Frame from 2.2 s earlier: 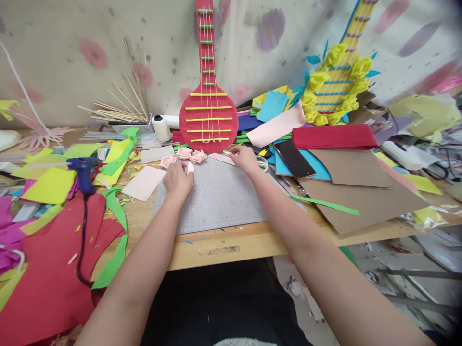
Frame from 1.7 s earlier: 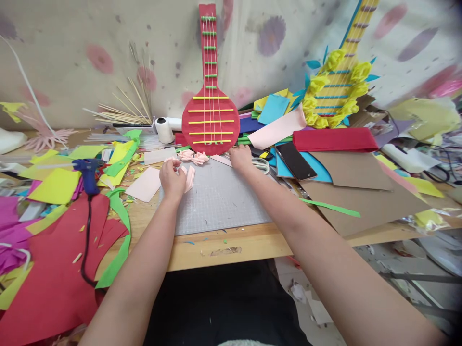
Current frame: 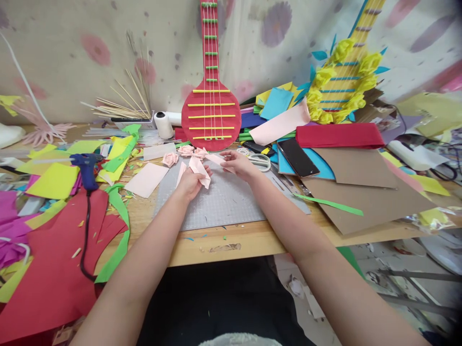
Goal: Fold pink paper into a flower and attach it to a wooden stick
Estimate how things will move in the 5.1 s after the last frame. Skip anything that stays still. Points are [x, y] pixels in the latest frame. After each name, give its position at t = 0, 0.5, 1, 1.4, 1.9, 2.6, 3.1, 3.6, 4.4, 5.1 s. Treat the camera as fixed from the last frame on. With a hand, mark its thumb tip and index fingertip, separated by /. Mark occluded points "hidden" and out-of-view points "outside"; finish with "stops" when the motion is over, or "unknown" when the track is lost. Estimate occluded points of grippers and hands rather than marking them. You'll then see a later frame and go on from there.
bunch of folded pink paper: [200, 172] [205, 175] [211, 174] [209, 174] [211, 175] [213, 170] stops
left hand: [206, 177]/[204, 162] [208, 171]/[209, 163] [205, 163]/[211, 164] [208, 169]/[213, 165] [211, 170]/[217, 166] [215, 173]/[213, 165] [218, 177]/[217, 177] [218, 176]/[219, 179] stops
right hand: [222, 164]/[220, 156] [220, 167]/[220, 161] [213, 173]/[215, 168] [210, 173]/[214, 169] [212, 174]/[216, 169] [212, 166]/[216, 169] [214, 165]/[217, 167] [215, 165]/[219, 168] [216, 166]/[218, 163] [209, 169]/[213, 173]

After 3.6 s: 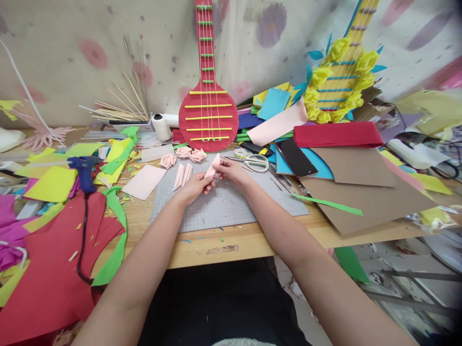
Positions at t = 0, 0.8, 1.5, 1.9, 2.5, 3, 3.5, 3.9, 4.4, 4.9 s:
left hand: [216, 177]/[217, 180] [215, 177]/[217, 179] [218, 177]/[219, 182] [218, 179]/[220, 184] [217, 175]/[222, 181] [218, 179]/[220, 186] [213, 173]/[214, 186] [213, 174]/[208, 171] [207, 171]/[199, 167] [210, 170]/[200, 166]
right hand: [212, 166]/[217, 169] [214, 167]/[216, 164] [207, 170]/[211, 174] [213, 162]/[216, 167] [209, 169]/[214, 174] [214, 163]/[222, 169] [220, 156]/[230, 163] [209, 166]/[214, 172] stops

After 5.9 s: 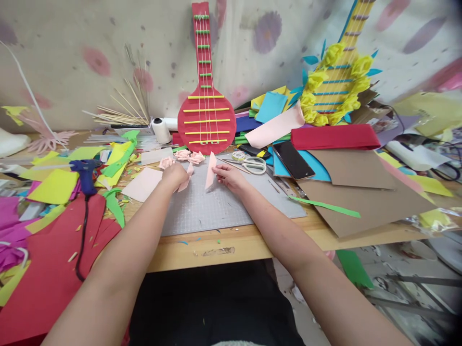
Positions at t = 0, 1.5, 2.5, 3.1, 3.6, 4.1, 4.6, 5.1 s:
folded pink paper strip: [175, 179] [175, 179] [175, 179] [175, 179] [175, 179] [185, 172] [196, 165] hidden

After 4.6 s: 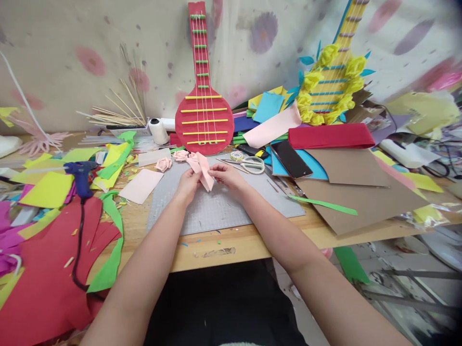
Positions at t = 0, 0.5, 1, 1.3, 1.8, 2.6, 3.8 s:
bunch of folded pink paper: [204, 171] [203, 177] [202, 174] [201, 175] [191, 174] [189, 172] [186, 172]
left hand: [204, 171]/[205, 169] [195, 166]/[206, 169] [201, 169]/[206, 167] [202, 167]/[208, 166] [191, 165]/[195, 166] [193, 166]/[197, 165] [188, 166]/[194, 166]
right hand: [208, 173]/[210, 172] [206, 177]/[211, 176] [203, 175]/[209, 173] [200, 175]/[210, 171] [297, 165]/[295, 156] [304, 170]/[297, 164] [304, 168]/[295, 159]

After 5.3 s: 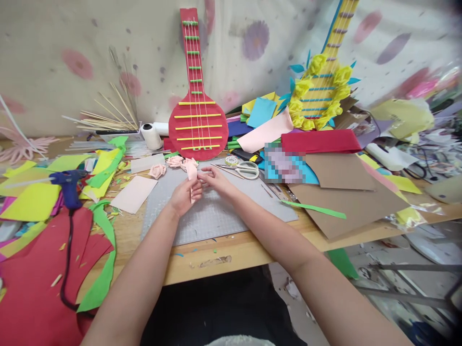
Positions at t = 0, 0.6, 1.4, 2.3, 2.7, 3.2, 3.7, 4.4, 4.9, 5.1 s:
bunch of folded pink paper: [192, 175] [200, 175] [205, 182] [202, 183] [203, 183] [202, 182] [201, 183] [204, 172] [205, 176] [206, 177]
left hand: [199, 178]/[198, 179] [204, 182]/[204, 182] [205, 189]/[204, 181] [197, 186]/[198, 184] [197, 187]/[199, 184] [197, 186]/[199, 185] [196, 188]/[197, 184] [204, 180]/[196, 180] [205, 183]/[193, 183] [206, 184]/[193, 185]
right hand: [198, 175]/[202, 171] [201, 181]/[203, 172] [210, 184]/[209, 183] [210, 183]/[209, 180] [211, 184]/[209, 182] [211, 183]/[209, 181] [211, 183]/[209, 182] [198, 175]/[194, 177] [207, 167]/[204, 168] [209, 166]/[207, 168]

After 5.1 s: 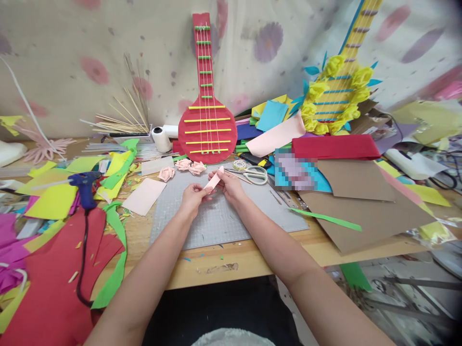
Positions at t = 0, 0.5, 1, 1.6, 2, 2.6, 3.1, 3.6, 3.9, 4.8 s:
bunch of folded pink paper: [214, 181] [215, 180] [217, 181] [215, 177] [214, 183] [215, 179] [209, 182] [190, 173] [187, 174] [196, 175]
small coil of gold wire: [240, 164] [240, 164] [240, 164] [240, 164] [240, 164] [240, 164] [239, 165] [238, 165] [237, 163] [208, 188]
left hand: [214, 188]/[201, 188] [216, 188]/[200, 189] [216, 188]/[200, 188] [211, 186]/[207, 184] [210, 183]/[211, 185] [222, 192]/[221, 192] [211, 189]/[213, 187] [198, 177]/[195, 179] [201, 183]/[195, 179] [206, 186]/[204, 179]
right hand: [217, 170]/[215, 172] [220, 166]/[218, 170] [224, 163]/[220, 167] [214, 173]/[219, 174] [213, 178]/[218, 178] [213, 184]/[213, 181] [225, 175]/[224, 166] [237, 165]/[240, 163] [236, 167]/[237, 166] [209, 179]/[207, 186]

